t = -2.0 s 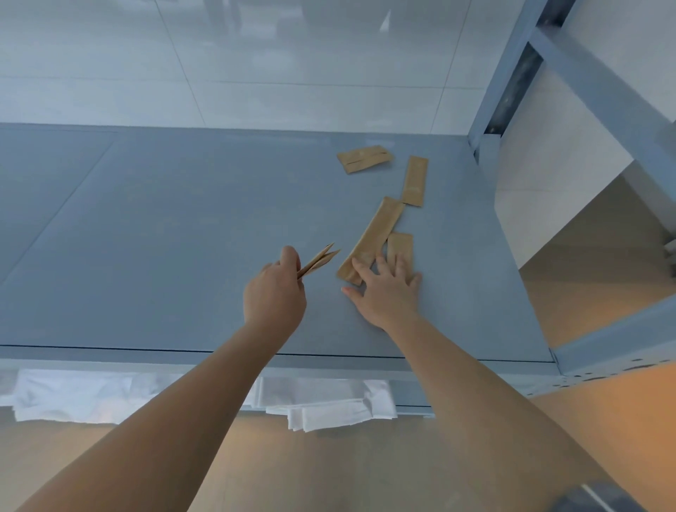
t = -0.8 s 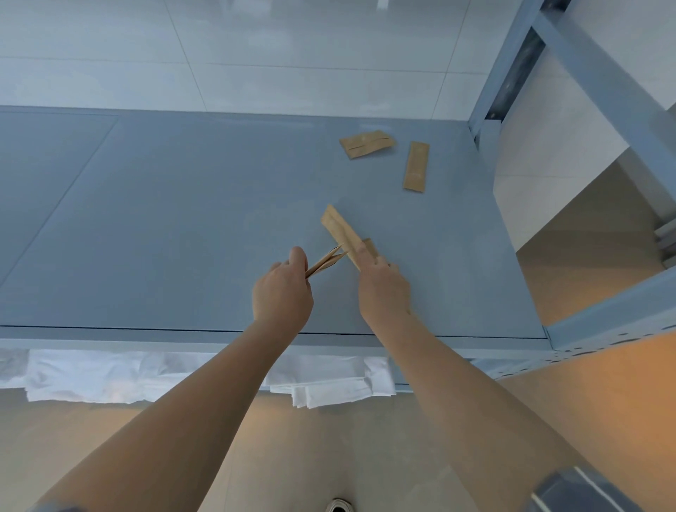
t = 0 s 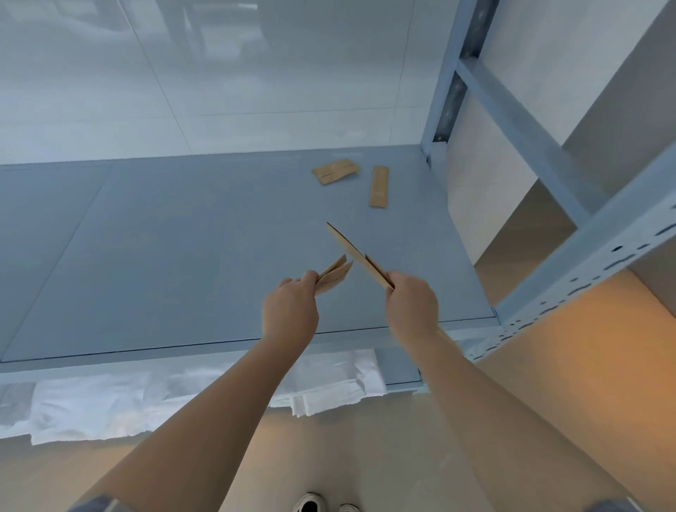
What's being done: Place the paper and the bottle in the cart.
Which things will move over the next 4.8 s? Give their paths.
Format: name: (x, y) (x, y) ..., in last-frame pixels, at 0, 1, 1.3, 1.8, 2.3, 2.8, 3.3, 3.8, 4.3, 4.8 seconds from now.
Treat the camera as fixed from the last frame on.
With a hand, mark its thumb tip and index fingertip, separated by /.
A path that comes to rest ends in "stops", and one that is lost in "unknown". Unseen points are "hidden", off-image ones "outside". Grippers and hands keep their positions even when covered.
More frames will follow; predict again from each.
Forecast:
long brown paper packets: (382, 279) outside outside outside outside hidden hidden hidden hidden hidden
wide flat brown paper packet: (334, 278) outside outside outside outside hidden hidden hidden hidden hidden
narrow brown paper packet: (332, 268) outside outside outside outside hidden hidden hidden hidden hidden
left hand: (300, 290)/(311, 284) outside outside outside outside unknown
right hand: (401, 287)/(386, 284) outside outside outside outside unknown

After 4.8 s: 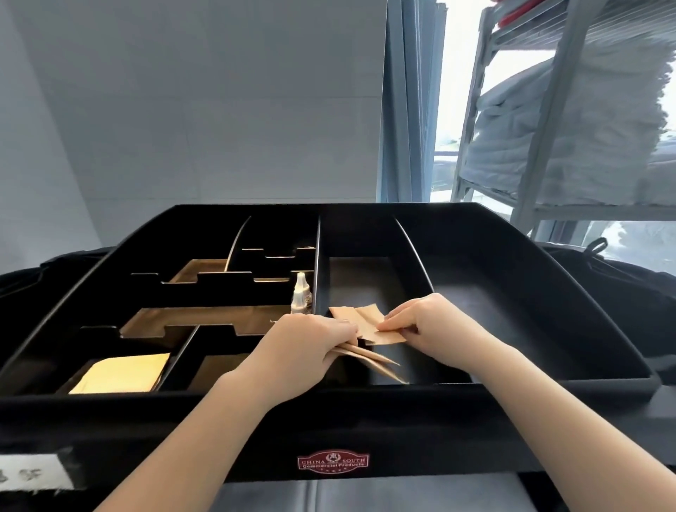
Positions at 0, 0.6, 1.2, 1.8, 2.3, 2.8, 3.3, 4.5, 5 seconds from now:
long brown paper packets: (368, 324) (362, 344) stops
wide flat brown paper packet: (364, 361) (369, 353) (358, 298) (205, 300) (103, 308) (153, 299) (237, 357) (223, 375) (223, 375)
narrow brown paper packet: (364, 352) (366, 342) (348, 277) (182, 276) (74, 283) (96, 271) (146, 282) (180, 302) (194, 293)
left hand: (342, 342)/(354, 340) (342, 337)/(348, 337) (340, 299)/(327, 293) (179, 297)/(181, 295) (73, 302)/(81, 294) (93, 285)/(107, 275) (139, 293)/(159, 284) (175, 297)/(194, 291) (177, 287)/(193, 286)
right hand: (397, 325)/(374, 325) (388, 326)/(367, 316) (368, 284)/(354, 272) (216, 286)/(211, 275) (123, 294)/(116, 286) (183, 295)/(169, 288) (260, 344)/(252, 339) (201, 304)/(200, 293) (229, 291)/(225, 285)

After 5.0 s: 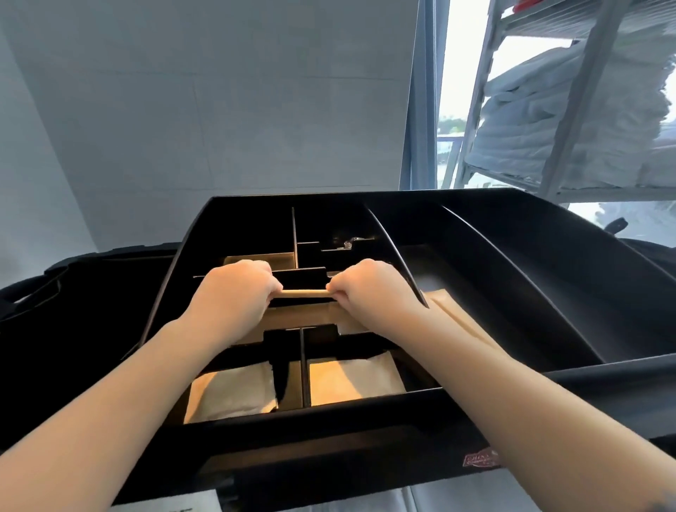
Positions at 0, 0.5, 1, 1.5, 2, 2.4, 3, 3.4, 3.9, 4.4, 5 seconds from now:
long brown paper packets: (461, 320) (461, 320) (461, 320) (461, 320) (461, 320) (461, 320) (467, 326) (461, 330) (486, 331) (486, 331) hidden
narrow brown paper packet: (302, 293) (270, 310) (267, 314) (277, 314) (277, 314) (277, 314) (277, 314) (277, 314) (277, 314) hidden hidden
left hand: (275, 288)/(287, 286) (240, 314)/(246, 308) (239, 317)/(244, 307) (268, 289)/(265, 264) (379, 293)/(375, 264) (490, 307)/(477, 294) (459, 353)/(466, 350) (455, 350)/(457, 339) (537, 335)/(496, 292) outside outside
right hand: (336, 289)/(324, 283) (295, 307)/(286, 302) (294, 314)/(286, 309) (284, 290)/(287, 267) (407, 285)/(395, 260) (500, 306)/(469, 294) (513, 345)/(475, 346) (495, 353)/(458, 347) (516, 298)/(493, 292) outside outside

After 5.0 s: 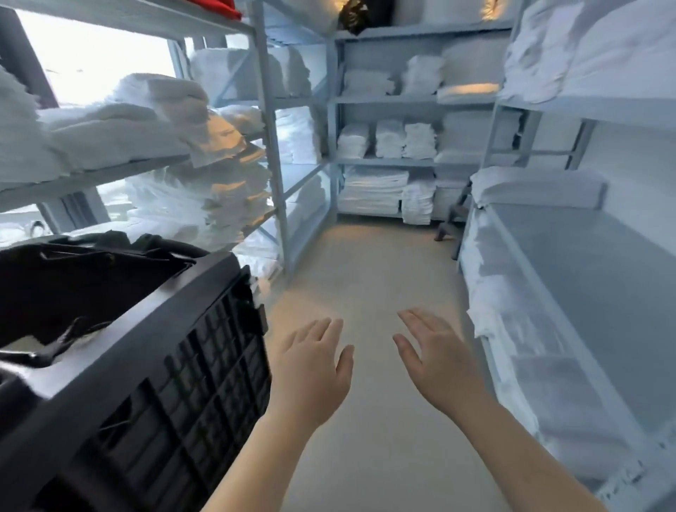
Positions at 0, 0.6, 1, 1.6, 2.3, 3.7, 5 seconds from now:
narrow brown paper packet: hidden hidden outside outside outside outside (622, 329)
creased brown paper packet: hidden outside outside outside outside outside (599, 313)
left hand: (349, 340)/(340, 312) (468, 314)/(460, 295) (463, 279)/(462, 268) (532, 263)/(539, 257) (624, 282)/(639, 280) outside (590, 320)/(608, 319)
right hand: (396, 330)/(399, 306) (512, 328)/(513, 314) (501, 286)/(507, 282) (554, 277)/(566, 277) (646, 302)/(666, 309) outside (600, 326)/(618, 329)

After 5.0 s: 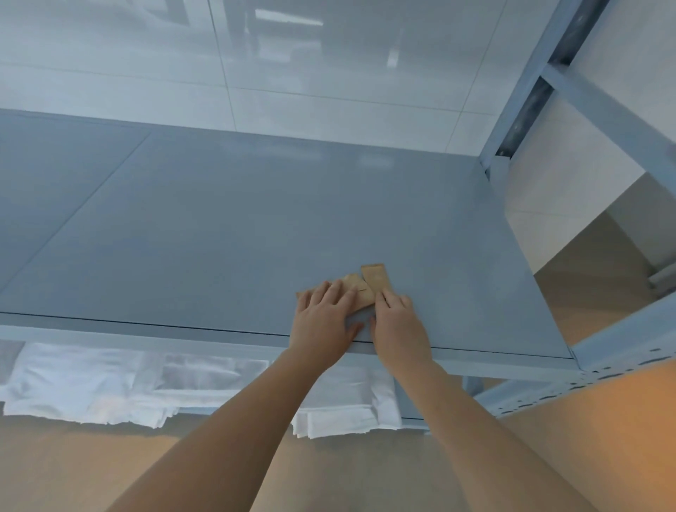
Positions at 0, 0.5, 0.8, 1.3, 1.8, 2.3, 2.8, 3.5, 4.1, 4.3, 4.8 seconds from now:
narrow brown paper packet: (378, 283) (389, 292) (482, 304) outside hidden hidden hidden hidden hidden hidden hidden
creased brown paper packet: (343, 293) (355, 300) (431, 303) outside outside hidden hidden hidden hidden hidden hidden
left hand: (361, 317)/(353, 288) (324, 325)/(337, 315) (396, 311)/(410, 306) outside outside unknown
right hand: (376, 310)/(379, 288) (418, 308)/(405, 306) (518, 329)/(499, 322) outside unknown

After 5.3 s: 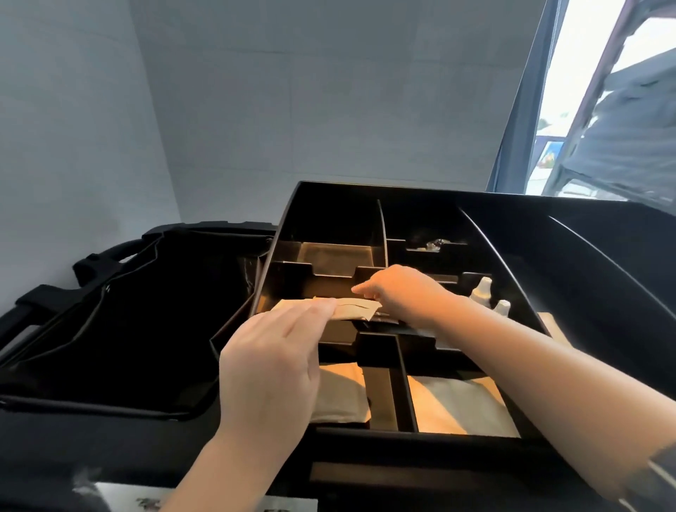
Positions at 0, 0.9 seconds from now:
narrow brown paper packet: (362, 304) (387, 319)
creased brown paper packet: (340, 308) (469, 342)
left hand: (322, 333)/(327, 305) (430, 359)/(429, 344)
right hand: (369, 305)/(350, 284) (511, 356)/(501, 344)

